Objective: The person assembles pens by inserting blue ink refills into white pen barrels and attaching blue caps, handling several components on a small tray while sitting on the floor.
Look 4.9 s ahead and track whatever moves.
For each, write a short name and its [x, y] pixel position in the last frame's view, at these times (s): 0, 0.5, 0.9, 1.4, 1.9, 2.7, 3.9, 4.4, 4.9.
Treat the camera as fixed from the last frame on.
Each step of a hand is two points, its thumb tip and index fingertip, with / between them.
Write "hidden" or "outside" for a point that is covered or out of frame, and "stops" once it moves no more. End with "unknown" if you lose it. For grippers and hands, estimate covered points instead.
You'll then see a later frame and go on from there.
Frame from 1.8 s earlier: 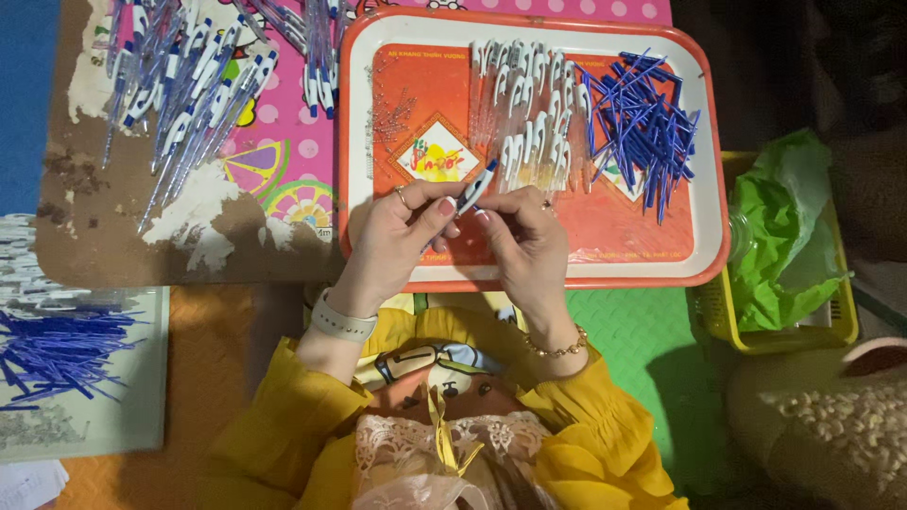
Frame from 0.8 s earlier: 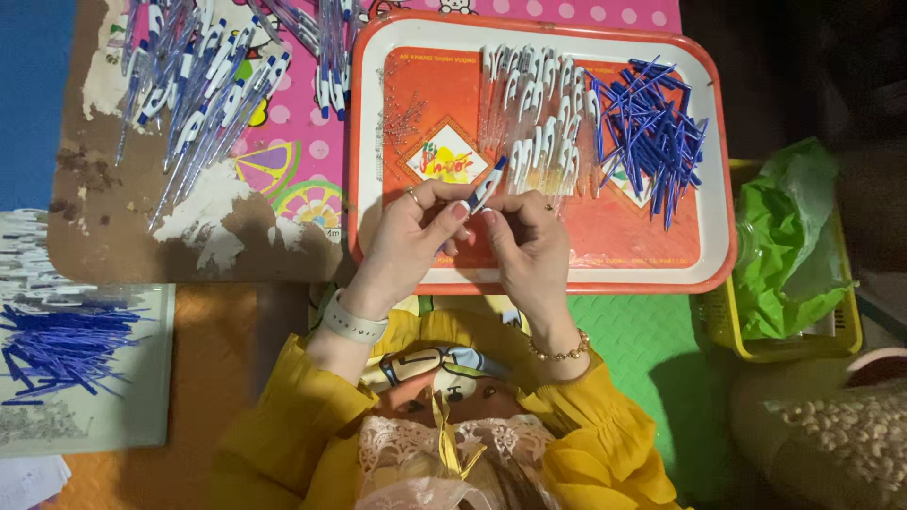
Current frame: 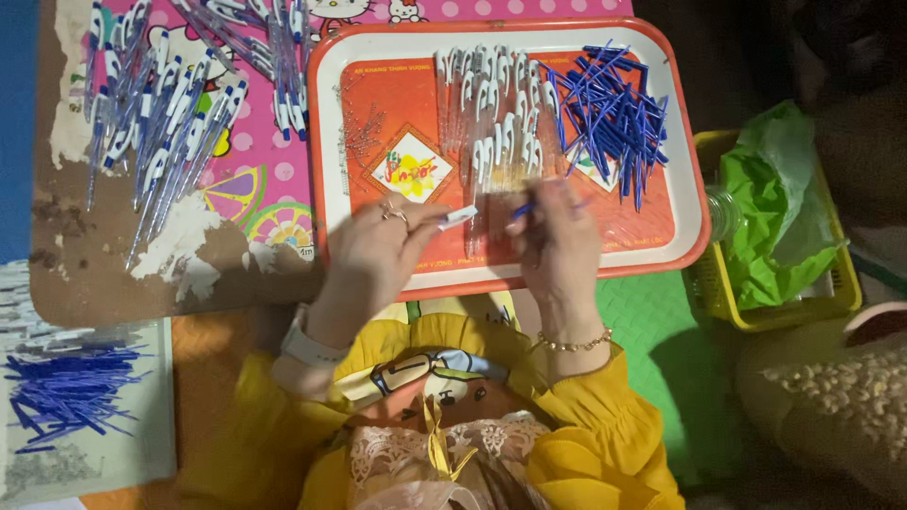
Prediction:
clear pen with white clip: [442, 222] [424, 194] [363, 210] [382, 206] [352, 151] [492, 167] hidden hidden hidden
clear pen with white clip: hidden hidden hidden hidden hidden hidden [218, 136] [442, 190] [438, 195]
blue pen plunger: [536, 207] [489, 215] [496, 211] [522, 211] [623, 208] hidden hidden hidden hidden
blue ink refill: hidden [464, 204] [436, 210] [455, 212] [550, 194] hidden hidden hidden hidden
left hand: [436, 225]/[444, 213] [457, 198]/[419, 201] [365, 215]/[369, 201] [405, 228]/[395, 201] [347, 162]/[353, 145] [513, 186]/[482, 136] [210, 162]/[199, 159] [428, 223]/[437, 172] [430, 227]/[437, 184]
right hand: [553, 180]/[538, 188] [478, 209]/[470, 205] [477, 209]/[474, 214] [497, 208]/[495, 208] [594, 202]/[596, 212] [625, 79]/[643, 66] [531, 213]/[531, 205] [465, 196]/[461, 181] [458, 202]/[455, 189]

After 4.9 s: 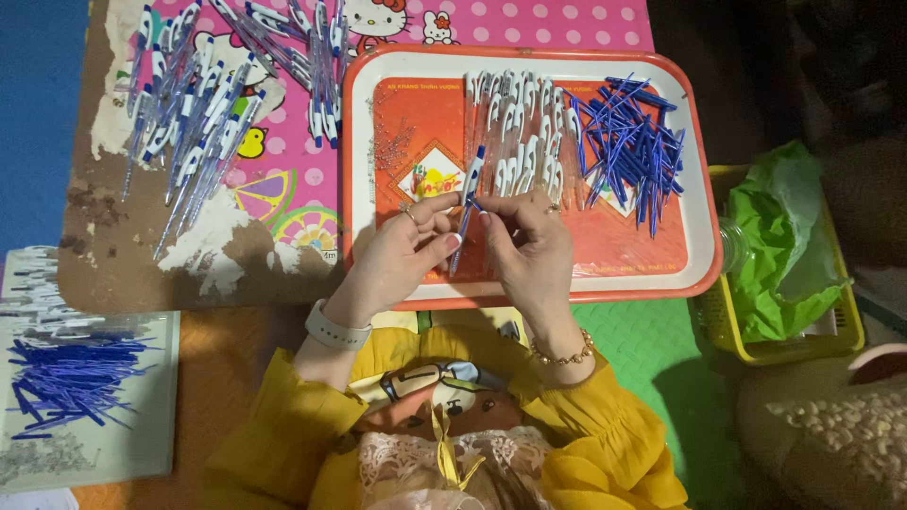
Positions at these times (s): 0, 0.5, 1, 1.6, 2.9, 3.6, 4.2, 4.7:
clear pen with white clip: [466, 207] [473, 203] [465, 196] [492, 218] [477, 202] [452, 209] [438, 204] [349, 194]
blue pen plunger: hidden hidden hidden hidden hidden [540, 177] [478, 233] [540, 224]
left hand: [455, 237]/[464, 197] [457, 236]/[468, 194] [454, 233]/[461, 188] [464, 241]/[486, 211] [454, 233]/[467, 196] [430, 229]/[440, 223] [434, 199]/[398, 205] [327, 208]/[333, 205]
right hand: [486, 215]/[484, 203] [493, 213]/[485, 202] [487, 212]/[481, 200] [538, 178]/[534, 186] [486, 208]/[488, 186] [580, 149]/[546, 158] [477, 194]/[457, 196] [501, 204]/[494, 203]

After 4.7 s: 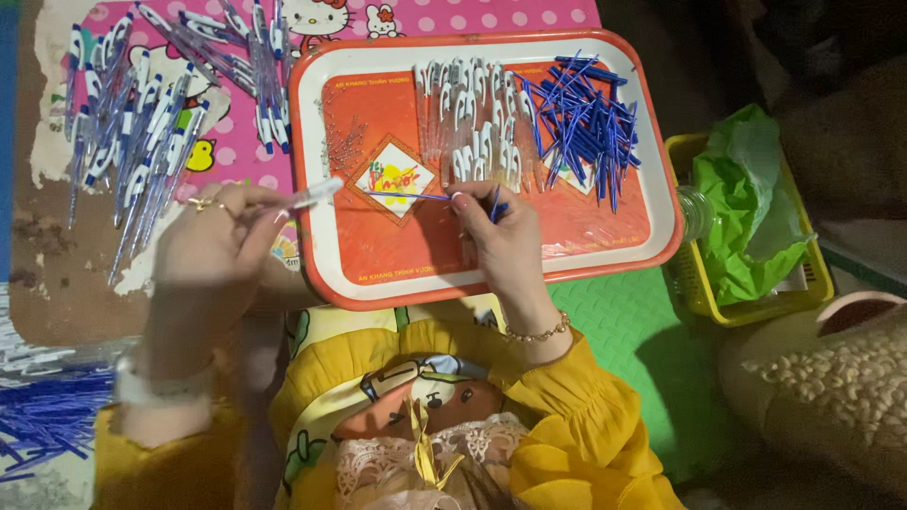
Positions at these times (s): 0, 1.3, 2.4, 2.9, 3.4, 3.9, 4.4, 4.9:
clear pen with white clip: [300, 200] [487, 193] hidden hidden hidden hidden hidden hidden
clear pen with white clip: hidden hidden hidden hidden [195, 149] [399, 194] stops
blue pen plunger: [497, 213] [623, 137] hidden hidden hidden hidden hidden hidden
blue ink refill: [414, 195] [602, 128] hidden hidden hidden hidden hidden hidden
left hand: [278, 216]/[285, 212] [483, 210]/[468, 170] [405, 273]/[411, 241] [216, 255]/[218, 238] [187, 164]/[176, 162] [404, 227]/[397, 192] [409, 230]/[401, 198] [400, 230]/[394, 201]
right hand: [457, 195]/[451, 195] [618, 138]/[638, 107] [568, 228]/[572, 199] [585, 169]/[585, 161] [496, 215]/[476, 196] [424, 208]/[424, 195] [419, 210]/[416, 197] [420, 210]/[412, 198]

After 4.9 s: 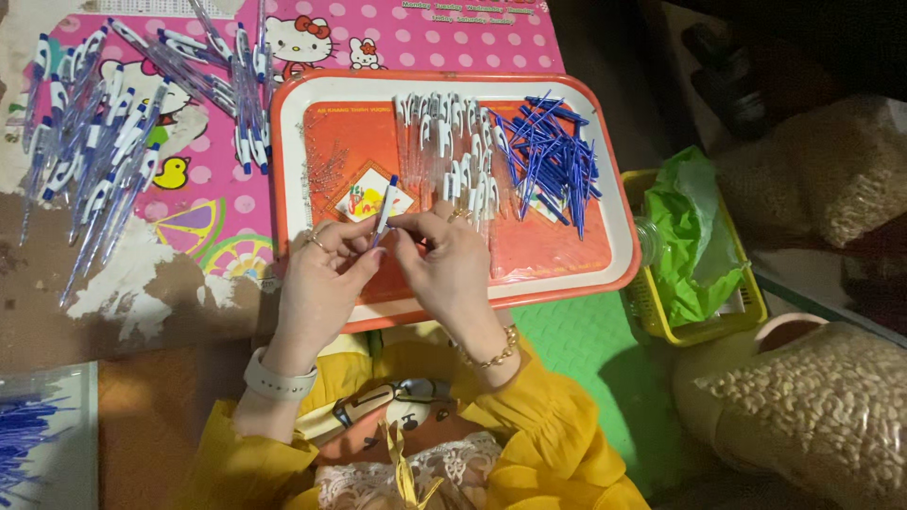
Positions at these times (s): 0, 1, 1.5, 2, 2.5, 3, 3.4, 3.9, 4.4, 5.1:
clear pen with white clip: [383, 220] [374, 215] [388, 227] [377, 226] [345, 215] [343, 206] [328, 188] [444, 190] hidden hidden
blue pen plunger: hidden hidden hidden [436, 228] [428, 228] [449, 227] [502, 249] hidden hidden hidden
blue ink refill: hidden hidden hidden hidden [392, 225] [392, 228] [457, 244] hidden hidden hidden
left hand: [379, 253]/[373, 224] [376, 250]/[370, 223] [370, 247]/[386, 237] [357, 239]/[369, 219] [328, 210]/[344, 193] [354, 239]/[347, 217] [331, 219]/[327, 215] [443, 227]/[444, 208] [432, 257]/[427, 218] [159, 179]/[102, 136]
right hand: [400, 234]/[392, 222] [389, 231]/[384, 217] [417, 180]/[407, 190] [446, 197]/[431, 202] [408, 227]/[409, 237] [424, 226]/[426, 229] [477, 249]/[481, 245] [570, 170]/[581, 159] [531, 202]/[533, 191] [548, 199]/[546, 201]

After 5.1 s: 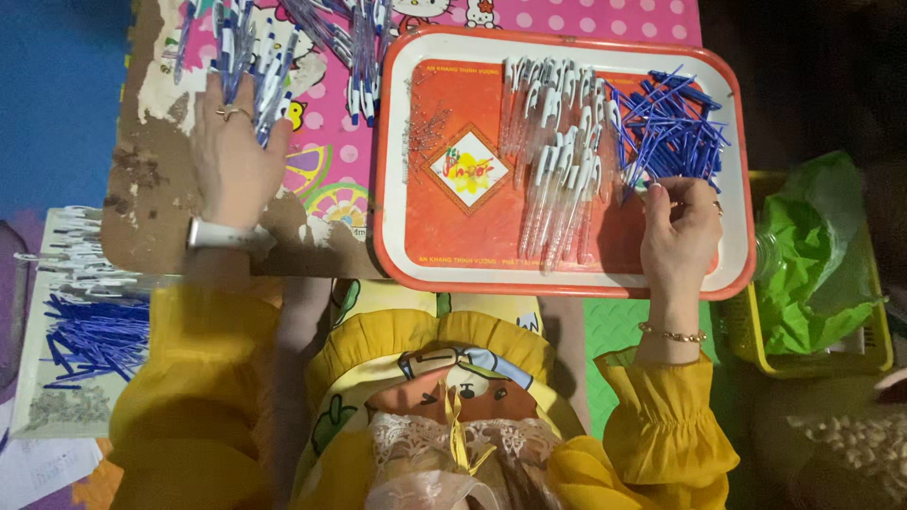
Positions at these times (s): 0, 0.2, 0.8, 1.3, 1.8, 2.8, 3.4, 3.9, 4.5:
clear pen with white clip: hidden [273, 103] [483, 178] [491, 200] [477, 176] [470, 180] stops
left hand: [284, 121]/[243, 76] [275, 119]/[260, 109] [413, 209]/[412, 202] [472, 219]/[485, 208] [466, 202]/[470, 177] [466, 205]/[470, 183] stops
right hand: [661, 189]/[658, 192] [655, 191]/[652, 192] [564, 199]/[557, 190] [528, 172]/[530, 161] [493, 183]/[492, 172] [488, 192]/[488, 182] [487, 196]/[484, 183] [489, 195]/[486, 185] [511, 189]/[507, 170]

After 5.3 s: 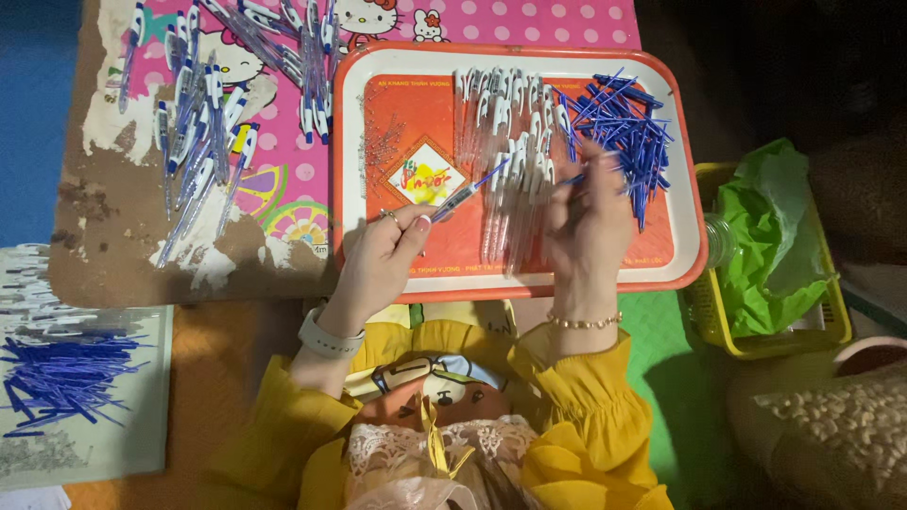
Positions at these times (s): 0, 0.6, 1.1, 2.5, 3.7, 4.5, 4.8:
clear pen with white clip: [444, 210] [441, 217] [413, 207] [466, 163] hidden hidden hidden
clear pen with white clip: hidden hidden hidden hidden [268, 160] [421, 203] [425, 204]
blue pen plunger: [578, 178] [510, 206] [464, 224] hidden hidden hidden hidden
blue ink refill: [490, 173] [481, 200] [442, 212] [635, 116] hidden hidden hidden
left hand: [423, 223]/[437, 216] [426, 230]/[438, 223] [421, 190]/[350, 217] [474, 190]/[471, 179] [287, 170]/[276, 165] [423, 217]/[424, 191] [424, 220]/[426, 194]
right hand: [610, 157]/[590, 149] [474, 192]/[466, 191] [452, 214]/[436, 206] [606, 161]/[633, 125] [538, 200]/[531, 190] [433, 212]/[432, 195] [446, 213]/[438, 201]

